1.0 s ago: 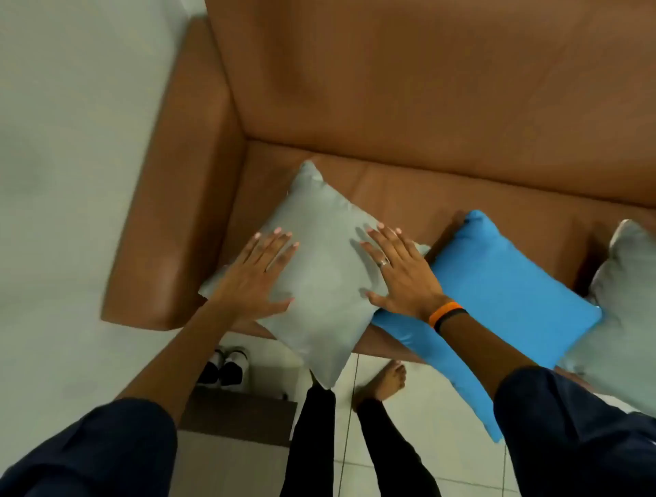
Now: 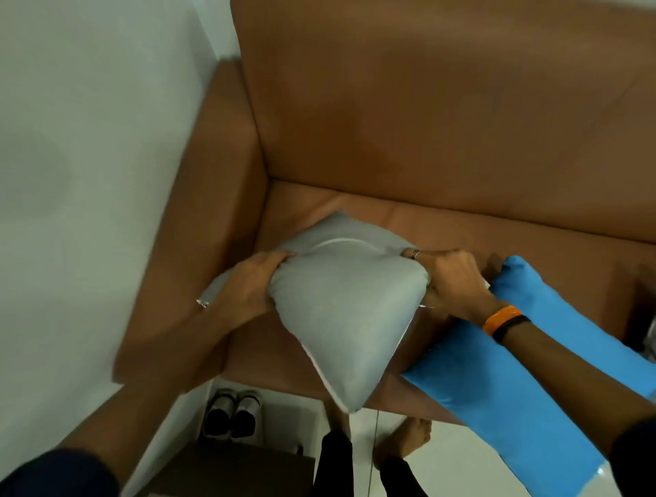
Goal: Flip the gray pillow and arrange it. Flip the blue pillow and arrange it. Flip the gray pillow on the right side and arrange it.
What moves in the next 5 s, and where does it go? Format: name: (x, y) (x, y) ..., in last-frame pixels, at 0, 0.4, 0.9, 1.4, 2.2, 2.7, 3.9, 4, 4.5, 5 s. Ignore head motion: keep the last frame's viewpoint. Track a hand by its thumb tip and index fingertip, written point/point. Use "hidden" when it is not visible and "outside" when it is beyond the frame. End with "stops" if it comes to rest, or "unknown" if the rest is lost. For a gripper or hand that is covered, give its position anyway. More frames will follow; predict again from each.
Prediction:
gray pillow with cream floral side: (343, 292) (345, 149) (339, 141) (336, 144) (321, 168) stops
blue pillow with fan-patterned side: (533, 374) (533, 374) (533, 374) (533, 374) (533, 374) (531, 369) (553, 171) (535, 175) stops
gray pillow with cream floral side: (651, 338) (651, 338) (651, 338) (651, 338) (651, 338) (651, 338) (651, 338) (651, 338) (651, 338) outside
left hand: (288, 285)/(287, 254) (295, 159)/(275, 115) (272, 130)/(267, 117) (259, 144)/(251, 94) (466, 437)/(496, 375) (468, 378)/(438, 350) (598, 267)/(626, 195) (632, 315)/outside outside outside
right hand: (406, 285)/(404, 268) (421, 149)/(425, 137) (428, 129)/(415, 117) (438, 110)/(423, 96) (605, 466)/(586, 391) (608, 394)/(589, 372) outside outside outside outside

